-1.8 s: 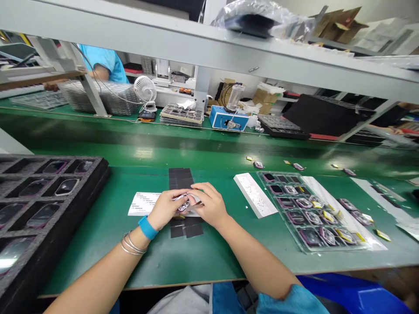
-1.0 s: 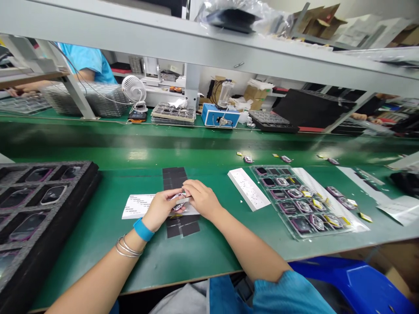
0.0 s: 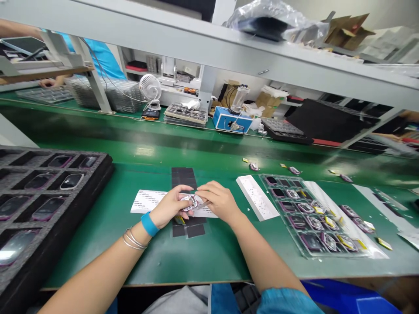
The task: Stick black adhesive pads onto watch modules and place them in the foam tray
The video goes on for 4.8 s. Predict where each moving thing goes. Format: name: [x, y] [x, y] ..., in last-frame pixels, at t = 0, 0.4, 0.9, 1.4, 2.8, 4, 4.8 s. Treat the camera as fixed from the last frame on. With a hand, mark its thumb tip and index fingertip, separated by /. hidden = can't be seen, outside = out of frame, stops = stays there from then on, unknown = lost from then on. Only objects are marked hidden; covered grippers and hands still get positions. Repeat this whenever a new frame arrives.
metal tweezers: [202, 204] [200, 204] [225, 193] [216, 193] [201, 200] [201, 201] [206, 192]
right hand: [204, 195]/[194, 196] [205, 194]/[194, 194] [215, 183]/[204, 182] [198, 195]/[199, 193] [202, 197]/[192, 197] [194, 198]/[189, 195] [191, 195]/[192, 195]

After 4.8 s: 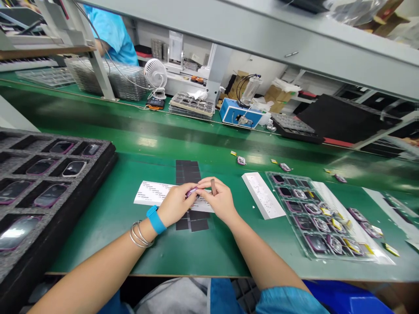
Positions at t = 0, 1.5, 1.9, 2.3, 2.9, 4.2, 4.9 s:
purple watch module with yellow battery: [192, 193] [194, 193] [193, 195] [193, 192] [195, 192] [196, 204] [196, 203]
metal tweezers: [213, 188] [207, 197] [203, 201] [209, 194] [216, 182] [219, 180] [218, 180]
left hand: [196, 193]/[203, 189] [196, 192]/[203, 185] [196, 193]/[204, 186] [197, 190]/[202, 184] [199, 193]/[205, 184] [201, 209]/[199, 192] [202, 209]/[200, 192]
right hand: [197, 189]/[198, 189] [202, 192]/[198, 194] [200, 196]/[196, 193] [201, 190]/[197, 191] [199, 189]/[201, 186] [207, 187]/[209, 184] [207, 188]/[206, 185]

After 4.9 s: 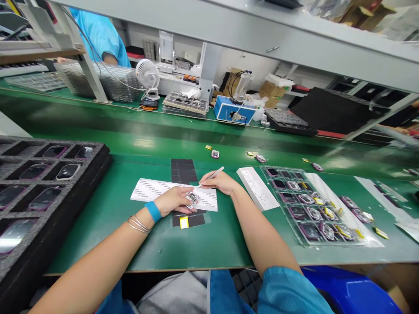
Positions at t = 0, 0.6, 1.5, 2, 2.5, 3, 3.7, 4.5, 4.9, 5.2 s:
purple watch module with yellow battery: [192, 200] [186, 186] [182, 174] [181, 175] [184, 178] [242, 172] [288, 170] stops
purple watch module with yellow battery: [215, 154] [215, 154] [215, 154] [215, 154] [215, 154] [215, 154] [215, 154] [211, 139] [238, 144] [228, 201]
metal tweezers: [212, 175] [219, 174] [215, 183] [214, 184] [227, 174] [247, 170] [285, 166] [190, 153] [195, 155] [202, 185]
small white-backed adhesive pad: [199, 186] [195, 173] [192, 178] [189, 179] hidden hidden hidden hidden hidden hidden
left hand: [197, 204]/[195, 189] [190, 183]/[192, 177] [182, 174]/[184, 162] [185, 176]/[184, 163] [191, 182]/[187, 167] [193, 184]/[191, 168] [186, 181]/[178, 163] [180, 176]/[172, 162] [180, 172]/[166, 156] [199, 192]/[200, 182]
right hand: [202, 184]/[201, 181] [212, 173]/[213, 170] [200, 179]/[201, 176] [196, 181]/[198, 179] [209, 177]/[204, 173] [229, 179]/[231, 165] [284, 169]/[285, 169] [188, 152]/[196, 148] [189, 170]/[189, 153] [192, 200]/[189, 183]

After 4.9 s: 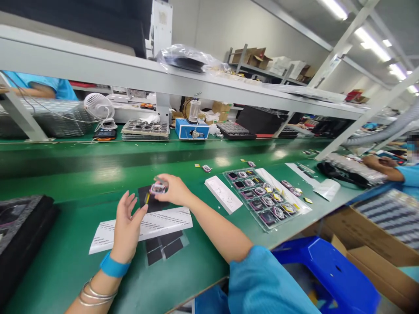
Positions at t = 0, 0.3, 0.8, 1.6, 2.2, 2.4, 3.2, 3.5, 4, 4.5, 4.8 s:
purple watch module with yellow battery: [158, 188] [163, 223] [157, 230] [157, 229] [157, 228] [154, 230] [153, 228] [153, 229] [149, 229] [146, 226] [146, 225]
metal tweezers: [160, 181] [170, 210] [173, 207] [164, 217] [219, 180] [209, 177] [169, 213] [166, 214] [169, 214] [172, 206] [172, 204]
left hand: [145, 203]/[129, 189] [168, 218]/[169, 206] [168, 217]/[171, 211] [165, 218]/[168, 212] [165, 219]/[165, 206] [166, 218]/[164, 211] [166, 219]/[165, 211] [164, 218]/[167, 211] [161, 215]/[166, 208] stops
right hand: [156, 197]/[154, 180] [163, 229]/[157, 211] [166, 212]/[164, 211] [164, 214]/[161, 217] [220, 183]/[219, 185] [208, 180]/[203, 177] [169, 210]/[162, 214] [166, 213]/[159, 215] [163, 213]/[157, 216] [159, 213]/[158, 211] [159, 212]/[159, 212]

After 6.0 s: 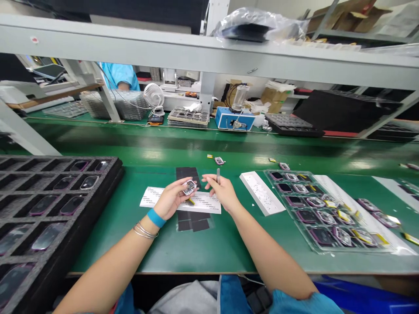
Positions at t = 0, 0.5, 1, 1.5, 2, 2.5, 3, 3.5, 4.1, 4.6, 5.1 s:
purple watch module with yellow battery: [189, 188] [191, 205] [191, 208] [192, 207] [192, 207] [184, 184] [183, 184] [183, 184] [183, 185] [181, 185] [196, 186]
metal tweezers: [218, 177] [219, 180] [212, 182] [213, 181] [216, 181] [218, 184] [213, 188] [212, 189] [213, 189] [222, 187] [203, 185]
small white-backed adhesive pad: hidden hidden hidden hidden [198, 188] [191, 184] [189, 186] [189, 186] [190, 186] hidden hidden
left hand: [190, 185]/[192, 180] [196, 202]/[198, 195] [197, 208]/[196, 197] [197, 208]/[197, 197] [197, 206]/[199, 198] [190, 184]/[188, 179] [186, 182]/[188, 174] [185, 182]/[186, 173] [189, 185]/[187, 173] [190, 185]/[186, 175] [198, 191]/[196, 176]
right hand: [206, 177]/[202, 177] [216, 169]/[212, 181] [201, 189]/[205, 186] [200, 188]/[204, 186] [205, 183]/[205, 180] [206, 182]/[208, 180] [199, 185]/[201, 183] [198, 185]/[200, 183] [198, 186]/[200, 184] [211, 181]/[209, 177] [192, 196]/[192, 183]

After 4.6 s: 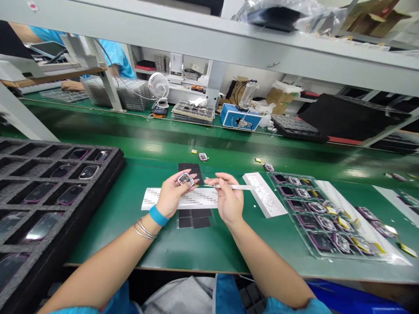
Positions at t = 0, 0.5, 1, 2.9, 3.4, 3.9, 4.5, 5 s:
purple watch module with yellow battery: [185, 181] [203, 183] [310, 161] hidden hidden hidden [271, 177] [271, 177]
purple watch module with yellow battery: [203, 156] [203, 156] [203, 156] hidden hidden [191, 200] [192, 196] [193, 196]
metal tweezers: [229, 187] [207, 182] [330, 160] hidden hidden [208, 188] [211, 186] [208, 194]
left hand: [194, 182]/[191, 171] [203, 189]/[201, 173] [195, 182]/[191, 170] unknown
right hand: [217, 179]/[216, 175] [196, 193]/[197, 180] [299, 163]/[306, 156] unknown

